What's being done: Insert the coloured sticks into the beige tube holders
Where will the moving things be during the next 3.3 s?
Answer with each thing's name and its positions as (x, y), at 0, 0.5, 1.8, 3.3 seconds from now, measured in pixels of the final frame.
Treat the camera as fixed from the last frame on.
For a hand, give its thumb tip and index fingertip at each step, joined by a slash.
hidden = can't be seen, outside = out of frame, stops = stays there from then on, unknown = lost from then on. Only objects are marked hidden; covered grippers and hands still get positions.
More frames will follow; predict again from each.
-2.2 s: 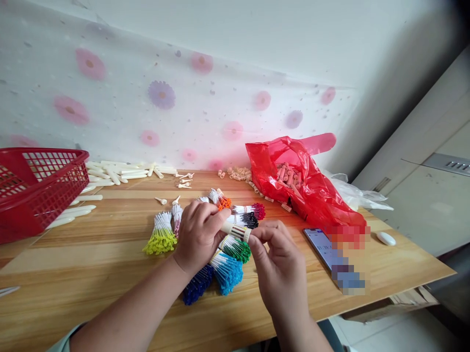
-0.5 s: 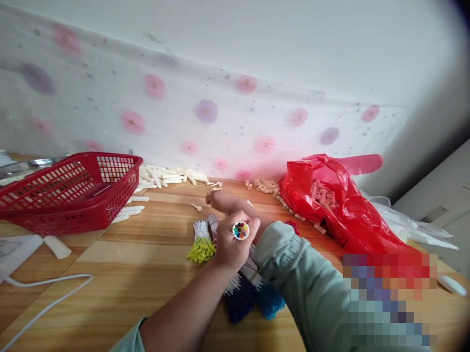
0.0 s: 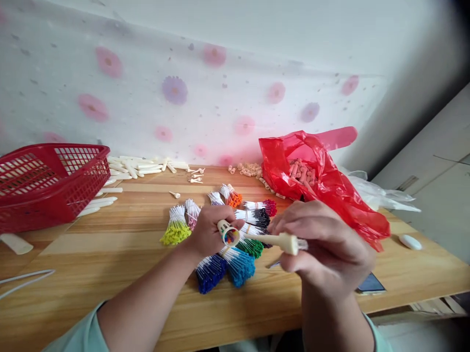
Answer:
beige tube holder: (228, 233) (232, 230) (251, 218) (247, 217)
beige plunger with stem: (278, 242) (252, 237) (258, 207) (252, 198)
left hand: (244, 222)/(228, 235) (248, 225)/(230, 236) (260, 223)/(252, 236) (247, 208)/(248, 229)
right hand: (279, 260)/(288, 230) (249, 254)/(250, 236) (263, 200)/(265, 213) (264, 198)/(254, 190)

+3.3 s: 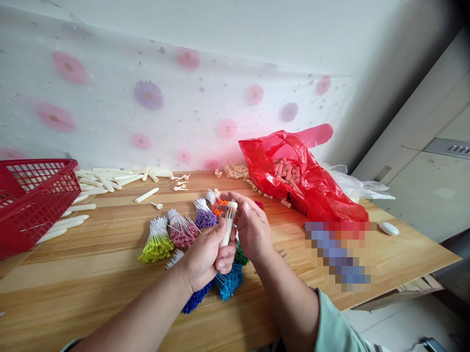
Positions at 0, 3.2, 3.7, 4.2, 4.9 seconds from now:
beige tube holder: (147, 195) (147, 195) (146, 192) (146, 182) (181, 208)
left hand: (227, 216)/(231, 237) (146, 191)/(148, 187) (142, 194)/(139, 200) (161, 184)/(158, 184) (197, 207)/(186, 207)
right hand: (244, 203)/(234, 196) (245, 180)/(241, 177) unknown

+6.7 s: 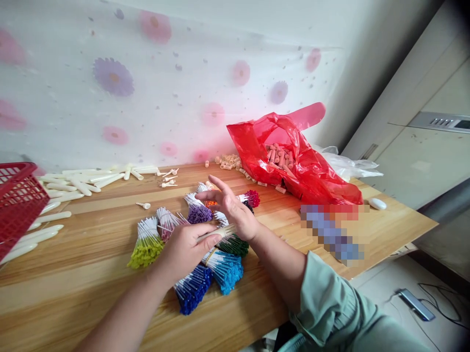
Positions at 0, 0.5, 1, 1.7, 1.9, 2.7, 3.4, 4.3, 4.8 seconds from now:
beige tube holder: (219, 234) (216, 235) (216, 238) (234, 241) (236, 246) (236, 246) (241, 255) (226, 239) (229, 242)
left hand: (219, 234)/(221, 238) (219, 234)/(218, 242) (220, 238)/(222, 242) (234, 243)/(242, 239) (237, 247)/(242, 253) unknown
right hand: (226, 197)/(209, 179) (216, 199)/(202, 186) (217, 205)/(201, 189) (236, 189)/(216, 166) (238, 189)/(207, 161) (228, 199)/(214, 169) (220, 215)/(201, 179) (229, 233)/(217, 217) (235, 228)/(241, 227)

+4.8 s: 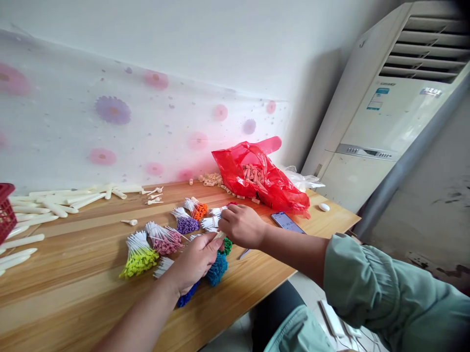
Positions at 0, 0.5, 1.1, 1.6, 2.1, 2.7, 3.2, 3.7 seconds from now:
beige tube holder: (217, 238) (218, 238) (218, 237) (212, 234) (213, 233) (128, 225) (132, 226) (136, 227)
left hand: (225, 235)/(221, 248) (220, 242)/(215, 246) (221, 240)/(219, 245) (216, 237)/(213, 247) (217, 236)/(213, 243) (135, 234)/(133, 234) unknown
right hand: (221, 228)/(225, 229) (225, 241)/(228, 236) (223, 232)/(227, 230) (220, 224)/(224, 224) (218, 222)/(220, 222) (145, 255)/(152, 247) (136, 253)/(142, 242) (152, 256)/(157, 252)

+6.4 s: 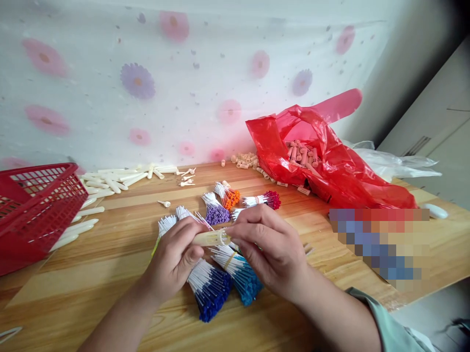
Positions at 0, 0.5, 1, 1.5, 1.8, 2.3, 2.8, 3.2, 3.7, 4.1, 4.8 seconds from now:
beige tube holder: (207, 239) (212, 239) (210, 235) (175, 210) (175, 209) (177, 214) (158, 217) (161, 221) (187, 251) (188, 263) (201, 248)
pink-tipped stick: hidden hidden hidden hidden hidden (196, 219) (183, 222) (185, 225) (231, 265) (215, 273) (215, 251)
left hand: (208, 248)/(211, 239) (208, 245)/(211, 241) (206, 241)/(208, 235) (177, 217)/(173, 223) (174, 217)/(174, 223) (192, 228)/(190, 225) (184, 220)/(180, 222) (192, 227)/(191, 225) (206, 258)/(200, 263) (208, 257)/(198, 270) (208, 260)/(207, 245)
right hand: (237, 240)/(225, 240) (237, 233)/(232, 241) (233, 230)/(226, 232) (205, 236)/(209, 237) (203, 239)/(207, 238) (201, 243)/(203, 244) (197, 245)/(200, 245) (198, 237)/(200, 235) (295, 262)/(294, 259) (255, 285)/(227, 310) (229, 257)/(217, 258)

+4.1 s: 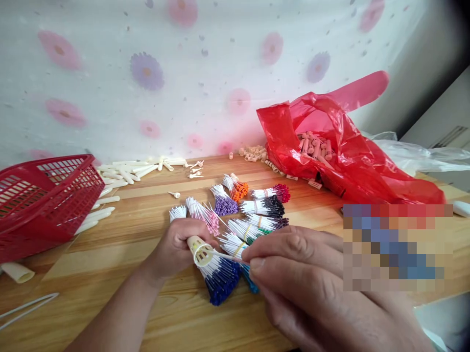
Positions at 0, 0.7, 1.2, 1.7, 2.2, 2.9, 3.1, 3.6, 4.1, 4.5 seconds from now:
beige tube holder: (199, 249) (212, 237) (212, 229) (211, 222) (175, 194) (177, 195) (185, 198) (231, 228) (230, 223) (187, 203)
pink-tipped stick: (230, 258) (226, 238) (223, 229) (221, 220) hidden hidden hidden hidden hidden hidden
left hand: (218, 245)/(209, 257) (219, 247)/(217, 234) (213, 235)/(214, 223) (213, 228)/(209, 220) (186, 202)/(182, 209) (184, 202)/(180, 211) (190, 204)/(188, 211) (222, 229)/(228, 226) (219, 222)/(223, 223) (214, 209)/(210, 210)
right hand: (270, 272)/(244, 293) (241, 245)/(229, 245) (235, 228)/(234, 236) (232, 218)/(231, 226) (232, 210)/(228, 212) (210, 200)/(218, 202) (218, 196)/(224, 193) (223, 199)/(228, 195) (245, 204)/(244, 209) (222, 214)/(223, 222)

